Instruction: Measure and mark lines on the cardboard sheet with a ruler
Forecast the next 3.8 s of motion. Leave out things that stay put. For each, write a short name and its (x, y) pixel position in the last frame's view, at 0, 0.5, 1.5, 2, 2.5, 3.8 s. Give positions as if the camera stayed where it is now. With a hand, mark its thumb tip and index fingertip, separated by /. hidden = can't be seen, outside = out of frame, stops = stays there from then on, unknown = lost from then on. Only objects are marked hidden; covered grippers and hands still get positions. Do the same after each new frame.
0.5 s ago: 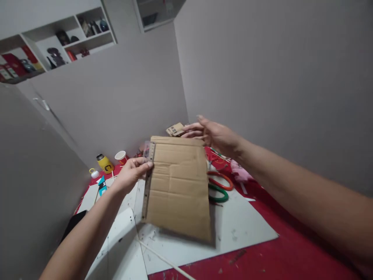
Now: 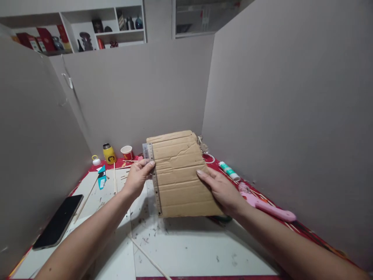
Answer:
brown cardboard sheet: (184, 175) (179, 183) (176, 210) (141, 178) (163, 203) (187, 229)
clear plastic ruler: (153, 180) (149, 190) (147, 216) (118, 196) (138, 223) (160, 231)
red pencil: (209, 214) (209, 214) (209, 214) (209, 214) hidden (195, 196)
left hand: (159, 162)/(157, 167) (157, 171)/(154, 176) (150, 186)/(143, 190) (114, 177)/(114, 168) (133, 192)/(130, 192) (148, 201)/(148, 201)
right hand: (192, 171)/(187, 169) (188, 178)/(184, 176) (184, 195)/(183, 202) (197, 246)/(184, 243) (208, 209)/(208, 211) (197, 193)/(192, 194)

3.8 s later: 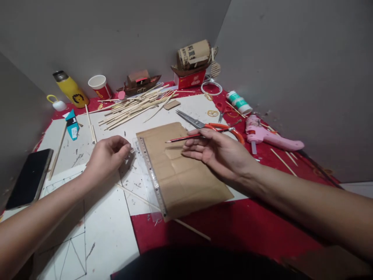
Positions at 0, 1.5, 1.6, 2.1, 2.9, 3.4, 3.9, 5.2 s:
red pencil: (195, 136) (211, 135) (209, 136) (231, 127) (226, 131) (167, 127) stops
long wooden stick: (172, 218) (143, 239) (133, 234) stops
left hand: (133, 149)/(132, 150) (128, 209)/(146, 208) (130, 181)/(144, 175) (143, 160)/(150, 150) (143, 156)/(148, 150) stops
right hand: (197, 131)/(190, 134) (197, 135)/(195, 135) (195, 137)/(194, 137) (211, 127)/(205, 121) (206, 123)/(198, 116) (149, 132)/(155, 134) (148, 132)/(152, 137) (151, 135)/(153, 140)

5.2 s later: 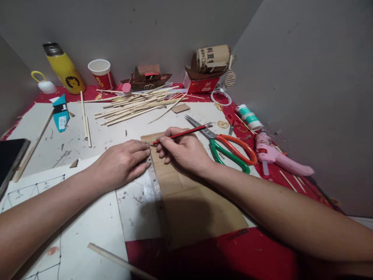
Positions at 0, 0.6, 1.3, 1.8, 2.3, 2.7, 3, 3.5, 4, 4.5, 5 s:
red pencil: (182, 134) (183, 133) (185, 134) (185, 136) (186, 138) (187, 139) (189, 140) (195, 163) (199, 178) (204, 191) (208, 202)
left hand: (150, 163)/(152, 156) (150, 164)/(150, 160) (150, 165)/(153, 159) (154, 170)/(153, 158) (154, 171)/(150, 162) (154, 171)/(151, 162) (154, 171)/(151, 162) (154, 171)/(150, 162) (154, 171)/(150, 163) (154, 171)/(150, 163) (154, 177)/(150, 163)
right hand: (158, 139)/(160, 145) (159, 142)/(162, 147) (160, 145)/(163, 149) (161, 149)/(165, 152) (163, 153)/(166, 155) (164, 155)/(167, 157) (164, 156)/(168, 158) (166, 163)/(166, 169) (166, 170)/(168, 178) (170, 177)/(170, 186) (171, 183)/(169, 191)

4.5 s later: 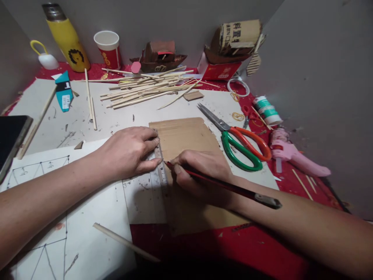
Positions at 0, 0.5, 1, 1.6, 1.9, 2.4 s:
red pencil: (217, 182) (220, 193) (228, 214) (235, 237) (235, 238) (232, 246)
left hand: (161, 158)/(156, 150) (161, 165)/(157, 151) (161, 165)/(157, 151) (162, 169)/(156, 150) (164, 173)/(157, 150) (167, 181)/(158, 149)
right hand: (179, 165)/(178, 175) (179, 172)/(177, 179) (178, 183)/(182, 193) (183, 199)/(191, 211) (181, 199)/(188, 211) (184, 205)/(189, 218)

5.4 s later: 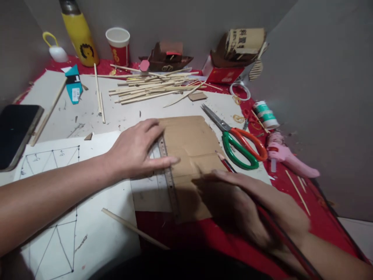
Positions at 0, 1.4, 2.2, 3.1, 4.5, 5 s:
brown cardboard sheet: (195, 165) (195, 165) (204, 163) hidden (275, 228) (227, 182)
clear plastic ruler: (163, 171) (131, 144) (139, 159) stops
red pencil: hidden (201, 186) (220, 183) outside (346, 189) (314, 170)
left hand: (173, 160)/(165, 130) (123, 102)/(117, 103) (178, 116)/(159, 109) unknown

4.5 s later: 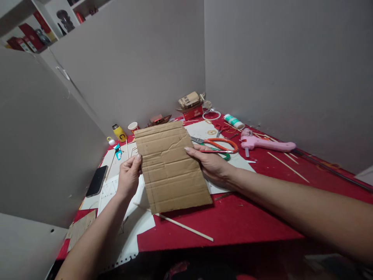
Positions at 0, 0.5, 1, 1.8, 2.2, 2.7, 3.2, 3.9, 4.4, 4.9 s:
brown cardboard sheet: (171, 167) (176, 166) (180, 173) stops
clear plastic ruler: (144, 167) (144, 167) (144, 167) (144, 167) (144, 167) (145, 169) (139, 153) (164, 168) (173, 145) (199, 132)
red pencil: (216, 152) (216, 149) (204, 153) (200, 158) (193, 162) (193, 168) (196, 174) (207, 140) (229, 133) (231, 130)
long wooden stick: (173, 222) (173, 222) (173, 222) (174, 235) (167, 225) stops
left hand: (143, 155)/(144, 166) (139, 154)/(148, 165) (157, 172)/(154, 173) (146, 215)/(155, 214) (143, 168)/(138, 168) (149, 156)/(142, 156) (148, 141)/(148, 142) (173, 154)/(176, 149) (156, 153)/(156, 154) (156, 154)/(155, 156)
right hand: (183, 150)/(179, 151) (187, 146)/(186, 146) (186, 154)/(185, 150) (191, 158)/(190, 141) (186, 163)/(181, 146) (186, 169)/(180, 153) (190, 172)/(183, 157) (183, 145)/(190, 147) (203, 137)/(201, 137) (211, 133)/(209, 131)

